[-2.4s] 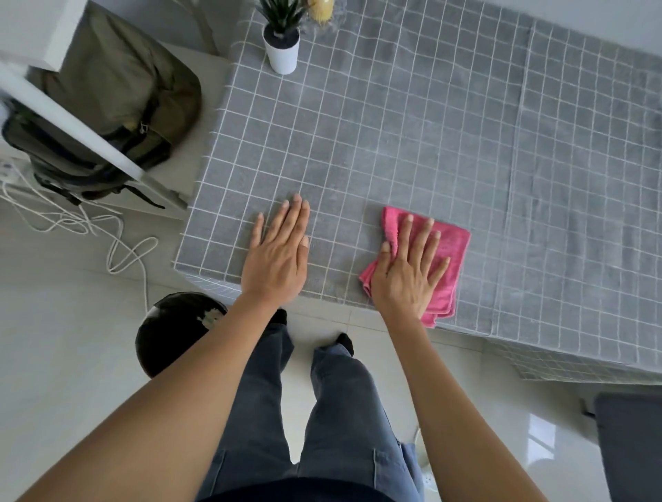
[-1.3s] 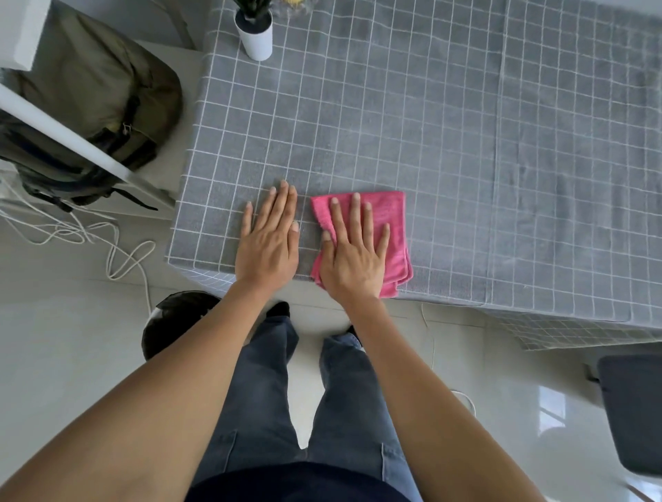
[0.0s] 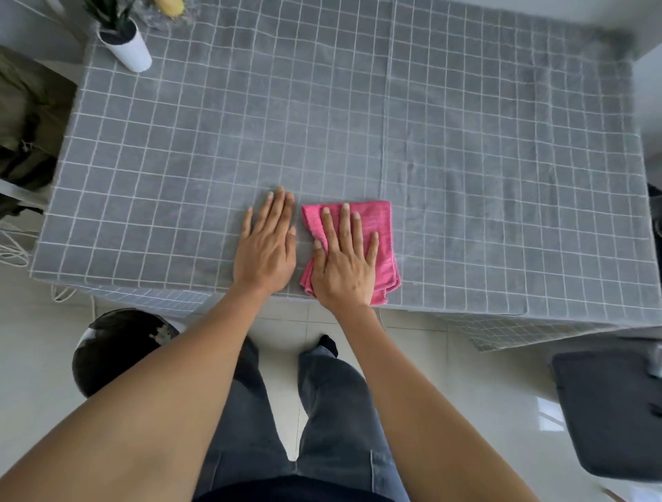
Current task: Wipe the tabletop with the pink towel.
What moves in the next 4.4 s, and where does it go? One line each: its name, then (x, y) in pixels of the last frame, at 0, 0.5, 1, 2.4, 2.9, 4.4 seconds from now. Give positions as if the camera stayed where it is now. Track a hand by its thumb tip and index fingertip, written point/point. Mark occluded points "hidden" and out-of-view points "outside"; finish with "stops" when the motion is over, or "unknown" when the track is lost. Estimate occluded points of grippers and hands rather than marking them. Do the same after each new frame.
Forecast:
pink towel: (351, 249) (427, 250) (431, 249) (440, 262) (468, 265) (280, 147)
left hand: (290, 227)/(284, 196) (291, 227)/(286, 193) (339, 225)/(334, 192) (337, 226)/(334, 193) (337, 227)/(334, 194) (168, 117)/(165, 88)
right hand: (322, 240)/(330, 208) (402, 234)/(414, 205) (404, 232)/(420, 204) (414, 244)/(425, 215) (445, 247)/(458, 220) (253, 136)/(258, 112)

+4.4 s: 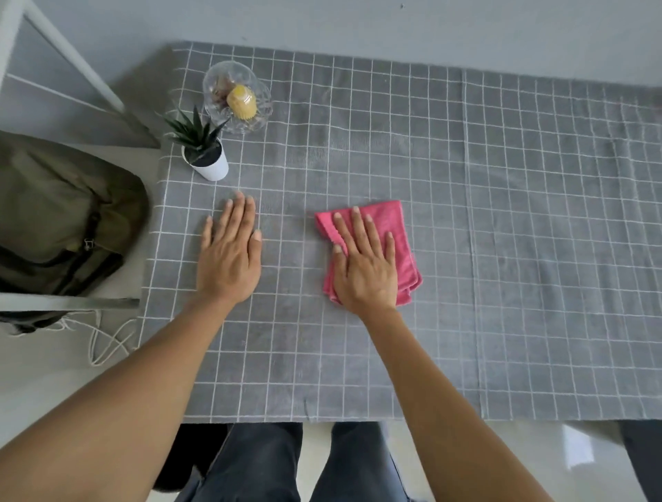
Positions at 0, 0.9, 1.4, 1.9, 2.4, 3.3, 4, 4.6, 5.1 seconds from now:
pink towel: (368, 254) (358, 246) (430, 244) (277, 230) (378, 200) (338, 180) (285, 203) (445, 206) (425, 188)
left hand: (253, 232)/(246, 198) (251, 233)/(244, 199) (246, 232)/(242, 198) (209, 232)/(202, 199) (204, 229)/(200, 196) (205, 229)/(198, 195) (206, 230)/(200, 196) (288, 201)/(279, 169) (323, 173)/(320, 142)
right hand: (341, 246)/(341, 215) (332, 238)/(332, 206) (404, 221)/(423, 198) (241, 223)/(244, 191) (348, 182)/(364, 158) (304, 163)/(317, 136) (250, 197)/(253, 165) (421, 184)/(438, 163) (401, 174)/(405, 148)

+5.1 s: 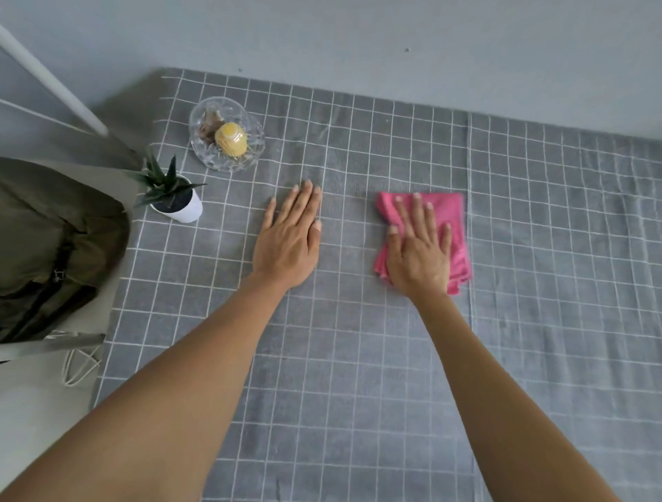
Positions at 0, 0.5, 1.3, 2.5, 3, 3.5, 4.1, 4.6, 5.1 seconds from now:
pink towel: (423, 241) (389, 224) (448, 233) (394, 254) (499, 271) (539, 269) (498, 243) (477, 253) (499, 283)
left hand: (314, 220)/(313, 185) (314, 221)/(312, 187) (314, 221)/(311, 186) (314, 222)/(312, 188) (314, 221)/(311, 186) (395, 242)/(388, 207) stops
right hand: (398, 224)/(404, 195) (357, 209)/(365, 179) (420, 215)/(428, 186) (362, 244)/(366, 211) (473, 252)/(484, 222) (514, 252)/(517, 222) (474, 226)/(481, 198) (446, 239)/(449, 209) (470, 264)/(482, 233)

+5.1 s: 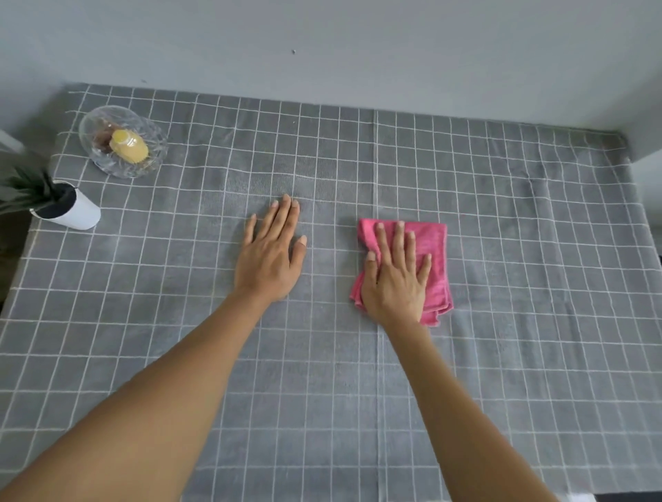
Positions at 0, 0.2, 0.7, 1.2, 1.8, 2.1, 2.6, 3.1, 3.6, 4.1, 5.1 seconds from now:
pink towel: (403, 269) (396, 288) (393, 332) (392, 338) (398, 324) (402, 327) (443, 376) (546, 396) (606, 354) (590, 414) (579, 418)
left hand: (298, 237)/(291, 202) (301, 236)/(291, 201) (289, 352)/(278, 307) (333, 382)/(331, 328) (373, 377)/(364, 326) (355, 372)/(362, 324) (390, 379)/(414, 328) (510, 387)/(527, 332) (575, 383)/(594, 335) (563, 469)/(577, 424) (577, 413)/(557, 368)
right hand: (374, 252)/(385, 222) (364, 273)/(375, 241) (360, 341)/(383, 304) (398, 401)/(419, 344) (418, 367)/(423, 323) (435, 378)/(428, 330) (496, 399)/(500, 349) (612, 405)/(600, 357) outside/(656, 338) (645, 464)/(635, 419) (618, 403)/(609, 361)

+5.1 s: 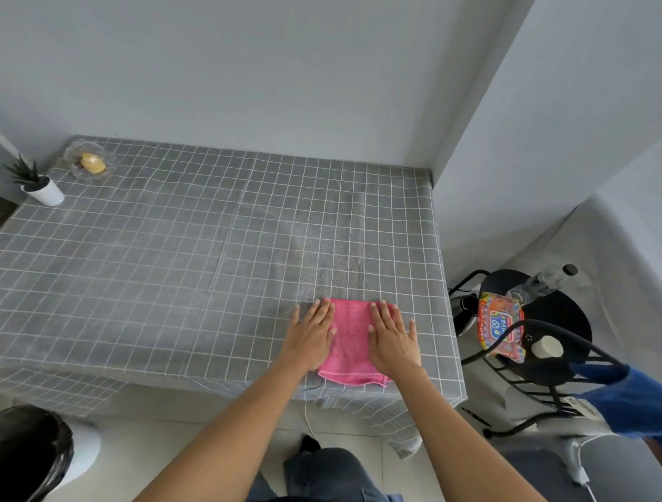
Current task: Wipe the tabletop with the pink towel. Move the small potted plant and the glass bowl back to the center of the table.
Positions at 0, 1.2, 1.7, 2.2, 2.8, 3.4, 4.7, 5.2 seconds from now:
pink towel: (354, 342) (362, 326) stops
small plant in white pot: (39, 185) (39, 185) (39, 185) (39, 185) (39, 185) (39, 185) (97, 165) (178, 179)
glass bowl with yellow item: (90, 161) (90, 161) (90, 161) (90, 161) (90, 161) (90, 161) (169, 186) (246, 203)
left hand: (335, 325)/(331, 299) (269, 295)/(261, 270) (73, 300)/(70, 275) outside (13, 226)/(6, 215) (38, 188)/(2, 172) (108, 173)/(81, 139) (189, 184)/(163, 157)
right hand: (371, 323)/(376, 300) (350, 307)/(359, 281) (175, 302)/(194, 276) (90, 267)/(108, 243) (107, 208)/(116, 189) (76, 179)/(86, 136) (152, 202)/(178, 166) (227, 218)/(257, 186)

